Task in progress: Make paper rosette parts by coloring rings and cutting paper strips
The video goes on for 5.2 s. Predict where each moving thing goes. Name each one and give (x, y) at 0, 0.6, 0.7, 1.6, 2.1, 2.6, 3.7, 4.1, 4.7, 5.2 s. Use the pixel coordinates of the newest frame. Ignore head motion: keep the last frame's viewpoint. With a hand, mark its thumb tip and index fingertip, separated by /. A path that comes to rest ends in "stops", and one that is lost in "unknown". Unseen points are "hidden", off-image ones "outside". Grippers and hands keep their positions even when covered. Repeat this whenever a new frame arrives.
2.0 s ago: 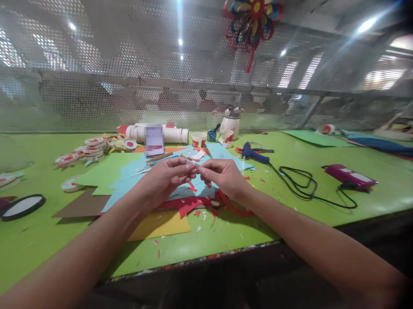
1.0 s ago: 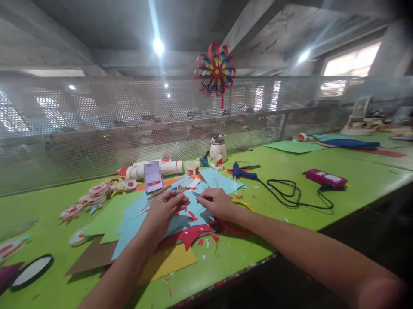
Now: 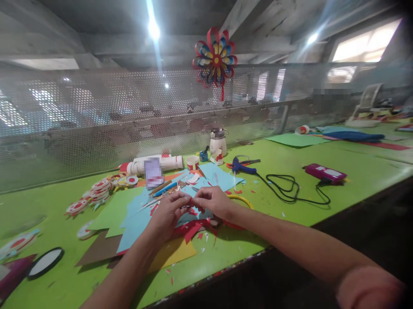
scissors with red and yellow handles: (233, 200) (233, 200) (233, 200) (214, 200) (193, 188) (181, 198) (179, 201) (180, 202) (180, 201) (189, 196)
small white paper piece: (192, 199) (198, 200) (197, 200) (173, 184) (168, 180) stops
left hand: (192, 196)/(191, 199) (197, 206)/(203, 204) (197, 206)/(201, 203) (175, 186)/(176, 188) (169, 182)/(172, 187) (168, 184)/(171, 188) (168, 184)/(173, 189) (168, 183)/(173, 189) (169, 185)/(173, 190) (170, 183)/(173, 186)
right hand: (191, 199)/(196, 205) (194, 198)/(193, 204) (194, 197)/(194, 204) (223, 205)/(222, 199) (199, 197)/(198, 197) (185, 214)/(187, 213) (186, 214)/(187, 215) (186, 214)/(187, 215) (186, 214)/(189, 217) (197, 206)/(196, 212)

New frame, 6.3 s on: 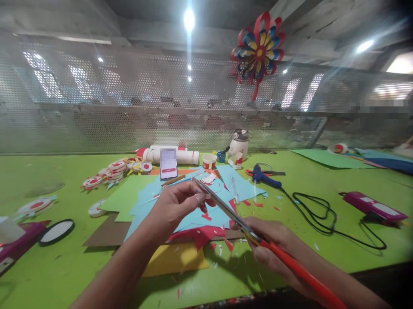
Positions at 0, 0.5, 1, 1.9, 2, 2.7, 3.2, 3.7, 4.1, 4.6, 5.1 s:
scissors with red and yellow handles: (250, 233) (250, 234) (249, 233) (250, 230) (250, 227) (229, 192) (232, 194) (233, 189) (231, 192) (234, 199) (234, 214)
small white paper piece: (206, 197) (206, 197) (206, 197) (207, 197) (207, 198) (217, 210) (218, 201) (214, 195) (215, 199) (188, 166) (189, 170)
left hand: (208, 195)/(206, 205) (208, 195)/(205, 206) (208, 195)/(205, 205) (208, 197)/(204, 207) (209, 196)/(204, 206) (222, 210)/(218, 223) (216, 195)/(215, 201) (218, 197)/(217, 202) (215, 194)/(215, 199) (190, 166)/(187, 168) (190, 168)/(189, 171)
right hand: (253, 251)/(238, 245) (251, 253)/(229, 237) (251, 252)/(227, 234) (250, 247)/(241, 252) (249, 239)/(243, 249) (220, 211)/(216, 199) (220, 204)/(218, 189) (221, 199)/(219, 185) (220, 201)/(219, 189) (225, 206)/(224, 206) (227, 225)/(227, 225)

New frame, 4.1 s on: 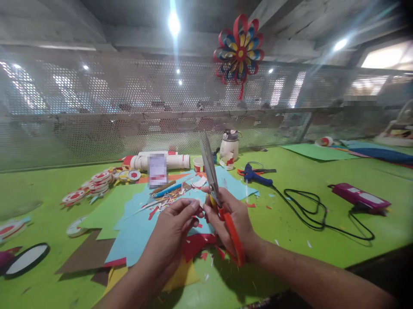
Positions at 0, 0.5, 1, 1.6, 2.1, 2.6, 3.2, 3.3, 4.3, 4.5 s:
scissors with red and yellow handles: (216, 197) (220, 205) (222, 221) (223, 224) stops
small white paper piece: (201, 206) (169, 174) (172, 177) (174, 180) stops
left hand: (201, 201)/(201, 206) (171, 173)/(169, 176) (172, 175)/(172, 179) (174, 177)/(173, 183) stops
right hand: (206, 209)/(204, 196) (210, 214)/(211, 213) (214, 234)/(216, 233) (216, 239)/(216, 240) (215, 241)/(218, 243) (216, 240)/(217, 243) (217, 240)/(212, 236) (218, 240)/(213, 240) (220, 238)/(210, 235) (222, 238)/(211, 233)

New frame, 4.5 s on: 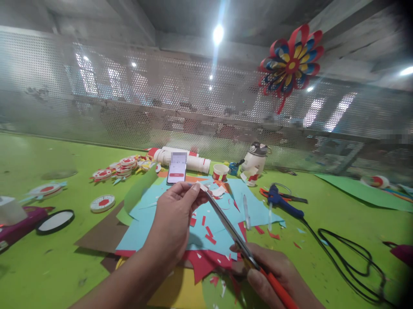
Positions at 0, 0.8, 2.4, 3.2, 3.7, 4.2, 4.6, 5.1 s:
right hand: (248, 271)/(230, 257) (244, 272)/(229, 257) (242, 272)/(232, 262) (259, 271)/(235, 279) (255, 271)/(236, 278) (254, 269)/(236, 277) (256, 273)/(236, 274) (256, 270)/(234, 271)

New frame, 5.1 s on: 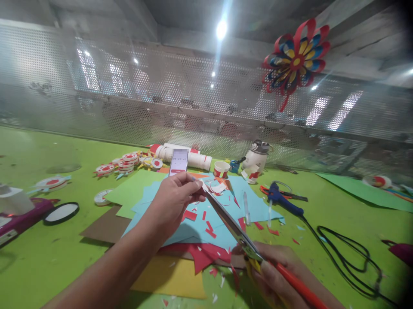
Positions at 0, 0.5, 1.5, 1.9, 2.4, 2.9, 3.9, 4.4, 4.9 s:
small white paper piece: (205, 186) (205, 187) (204, 186) (199, 180) (204, 180) (205, 182) stops
left hand: (206, 183)/(200, 189) (207, 184)/(200, 190) (208, 184)/(202, 189) (202, 177)/(195, 181) (203, 176)/(202, 182) (206, 178)/(204, 185) stops
right hand: (255, 261)/(233, 263) (252, 262)/(236, 276) (248, 265)/(236, 271) (250, 274)/(236, 273) (249, 263)/(230, 248) (250, 263)/(233, 250) stops

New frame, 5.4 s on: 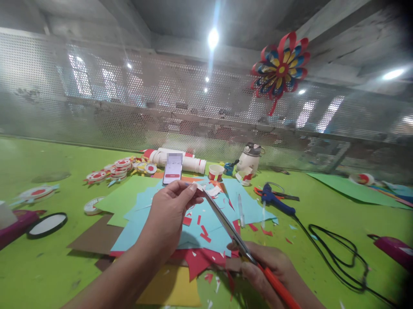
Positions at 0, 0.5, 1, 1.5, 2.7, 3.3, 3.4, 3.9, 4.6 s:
right hand: (241, 263)/(226, 261) (241, 263)/(226, 264) (246, 263)/(227, 254) (256, 274)/(225, 264) (248, 271)/(228, 260) (248, 271)/(230, 267) (249, 270)/(229, 264) (247, 269)/(227, 261) (246, 268)/(230, 273)

